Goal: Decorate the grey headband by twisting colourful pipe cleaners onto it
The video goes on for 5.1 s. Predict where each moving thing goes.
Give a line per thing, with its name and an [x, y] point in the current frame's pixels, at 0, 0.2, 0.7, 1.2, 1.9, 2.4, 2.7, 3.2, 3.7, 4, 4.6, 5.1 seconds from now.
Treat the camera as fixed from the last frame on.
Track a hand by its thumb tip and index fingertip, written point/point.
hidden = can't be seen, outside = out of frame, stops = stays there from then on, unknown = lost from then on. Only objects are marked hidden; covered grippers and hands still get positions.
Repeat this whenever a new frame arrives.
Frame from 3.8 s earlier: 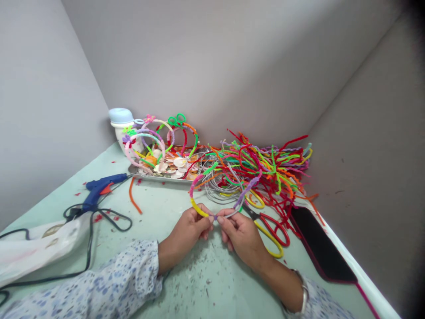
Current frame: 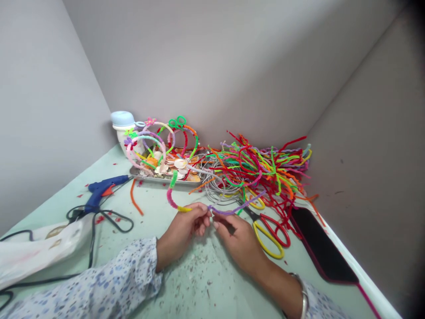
grey headband with green, pink and yellow wrapping: [183, 209] [185, 210] [191, 212] [193, 212] [195, 215] [195, 215] [198, 219] [207, 216] [212, 226] [213, 222] [214, 223] [208, 211]
purple pipe cleaner: [239, 209] [243, 205] [256, 222] [265, 248] [262, 237] [258, 224] [254, 212] [255, 212] [254, 219] [256, 218] [257, 218] [251, 221]
left hand: [208, 209]/[209, 216] [210, 210]/[210, 217] [211, 216]/[211, 226] [211, 220]/[209, 230] [213, 221]/[210, 231] [213, 220]/[210, 230] [211, 222]/[209, 233] [211, 222]/[213, 230] [211, 225]/[212, 232] [209, 224]/[206, 234] [210, 225]/[206, 235] [211, 218]/[207, 231]
right hand: [217, 223]/[212, 215] [220, 217]/[219, 207] [221, 221]/[216, 219] [224, 223]/[217, 218] [222, 222]/[215, 220] [223, 222]/[213, 216] [221, 222]/[215, 221] [221, 222]/[218, 223] [221, 221]/[217, 224] [223, 220]/[221, 230] [223, 221]/[220, 229] [220, 225]/[213, 218]

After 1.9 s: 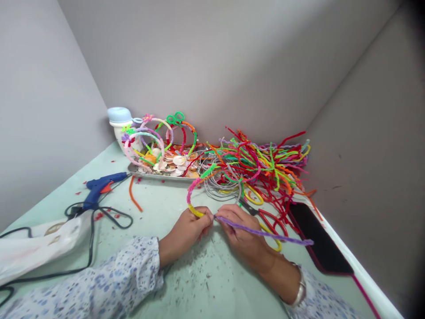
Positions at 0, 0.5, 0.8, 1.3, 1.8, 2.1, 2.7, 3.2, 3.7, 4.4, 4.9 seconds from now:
grey headband with green, pink and yellow wrapping: [195, 212] [195, 212] [198, 216] [207, 213] [212, 223] [213, 218] [214, 219] [208, 208] [188, 202] [193, 206] [195, 206]
purple pipe cleaner: [262, 233] [258, 220] [254, 209] [255, 209] [254, 215] [255, 214] [256, 214] [251, 217] [239, 194] [247, 195] [255, 209]
left hand: [213, 218]/[210, 228] [213, 217]/[210, 227] [211, 218]/[209, 229] [211, 218]/[213, 227] [211, 221]/[212, 229] [209, 221]/[206, 230] [210, 222]/[206, 232] [211, 215]/[207, 227] [205, 210]/[206, 219] [209, 219]/[209, 227] [210, 211]/[207, 231]
right hand: [222, 219]/[215, 217] [223, 218]/[213, 213] [221, 219]/[215, 217] [221, 218]/[218, 219] [221, 218]/[217, 221] [223, 217]/[221, 226] [223, 217]/[220, 225] [220, 221]/[213, 214] [223, 222]/[218, 218] [216, 223]/[221, 217] [217, 223]/[213, 219]

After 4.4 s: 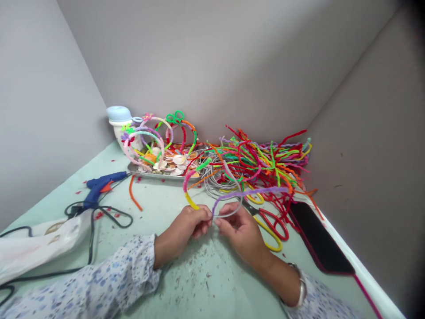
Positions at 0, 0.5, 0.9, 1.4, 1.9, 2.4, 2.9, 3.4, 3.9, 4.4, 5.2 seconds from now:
grey headband with green, pink and yellow wrapping: [193, 204] [195, 203] [195, 203] [194, 204] [194, 205] [194, 206] [194, 206] [195, 207] [196, 208] [211, 212] [207, 202]
purple pipe cleaner: [247, 192] [256, 207] [249, 206] [244, 205] [241, 204] [241, 203] [238, 203] [238, 202] [236, 200] [235, 204] [232, 209]
left hand: [209, 217]/[209, 224] [210, 209]/[207, 229] [208, 211]/[204, 227] [209, 209]/[206, 228] [210, 208]/[208, 227] [210, 209]/[208, 227] [210, 209]/[208, 229] [210, 207]/[208, 228] [210, 207]/[208, 227] [211, 213]/[207, 228] [210, 207]/[205, 228]
right hand: [216, 221]/[221, 214] [217, 220]/[213, 217] [217, 219]/[213, 213] [216, 216]/[214, 212] [215, 215]/[214, 211] [216, 214]/[214, 211] [216, 212]/[214, 212] [215, 211]/[212, 213] [215, 211]/[213, 219] [217, 214]/[217, 222] [220, 207]/[221, 228]

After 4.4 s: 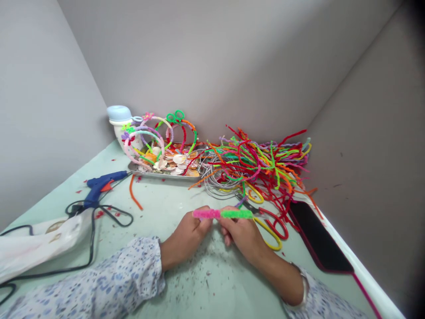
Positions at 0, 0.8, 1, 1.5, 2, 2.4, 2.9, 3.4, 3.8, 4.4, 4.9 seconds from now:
grey headband with green, pink and yellow wrapping: [212, 214] [208, 204] [210, 214] [204, 229] [206, 216] [204, 221] [204, 215] [206, 214] [200, 207] [182, 204] [187, 207]
purple pipe cleaner: [236, 206] [233, 211] [238, 206] [238, 202] [239, 207] [221, 215] [221, 224] [222, 228] [221, 226] [227, 206] [242, 213]
left hand: [212, 215]/[208, 229] [211, 209]/[206, 229] [212, 214]/[210, 227] [214, 211]/[214, 213] [212, 215]/[213, 220] [212, 211]/[212, 220] [212, 216]/[211, 222] [213, 215]/[208, 227] [213, 208]/[209, 224] [205, 199]/[205, 208] [211, 208]/[209, 221]
right hand: [218, 215]/[218, 224] [221, 208]/[222, 229] [220, 212]/[220, 228] [224, 211]/[221, 214] [225, 214]/[220, 216] [225, 212]/[221, 215] [225, 213]/[220, 215] [225, 214]/[220, 220] [222, 214]/[220, 215] [226, 221]/[223, 214] [221, 216]/[216, 209]

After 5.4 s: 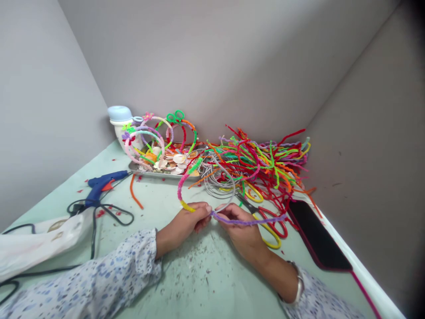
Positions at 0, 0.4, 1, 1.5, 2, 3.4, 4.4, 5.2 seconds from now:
grey headband with green, pink and yellow wrapping: [187, 207] [189, 211] [200, 212] [196, 207] [199, 211] [190, 210] [193, 213] [200, 207]
purple pipe cleaner: [248, 223] [245, 204] [251, 214] [251, 210] [250, 213] [250, 207] [237, 200] [233, 202]
right hand: [217, 214]/[217, 216] [217, 213]/[217, 214] [220, 213]/[220, 217] [219, 212]/[218, 218] [220, 211]/[222, 216] [222, 210]/[216, 210] [222, 207]/[221, 227] [222, 208]/[223, 230]

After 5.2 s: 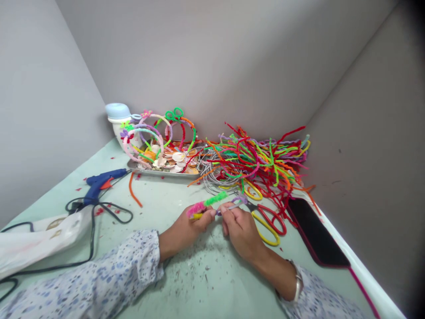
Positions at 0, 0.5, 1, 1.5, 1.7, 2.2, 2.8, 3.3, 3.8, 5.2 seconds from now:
grey headband with green, pink and yellow wrapping: [201, 206] [199, 205] [201, 208] [201, 205] [201, 209] [189, 206] [187, 206] [187, 207] [189, 211] [210, 227]
purple pipe cleaner: [234, 201] [236, 206] [239, 206] [234, 210] [239, 208] [226, 216] [246, 211] [248, 210] [246, 204] [252, 221]
left hand: [217, 210]/[213, 222] [216, 211]/[214, 219] [215, 211]/[214, 214] [214, 209]/[210, 221] [214, 211]/[211, 220] [212, 206]/[211, 214] [213, 208]/[210, 215] [213, 211]/[209, 217] [215, 213]/[212, 217] [216, 220]/[212, 222]
right hand: [223, 207]/[224, 229] [222, 208]/[226, 230] [223, 208]/[223, 219] [222, 209]/[219, 215] [224, 208]/[220, 213] [232, 208]/[235, 203] [221, 214]/[213, 213] [220, 214]/[216, 215] [219, 214]/[218, 213] [222, 214]/[224, 221]

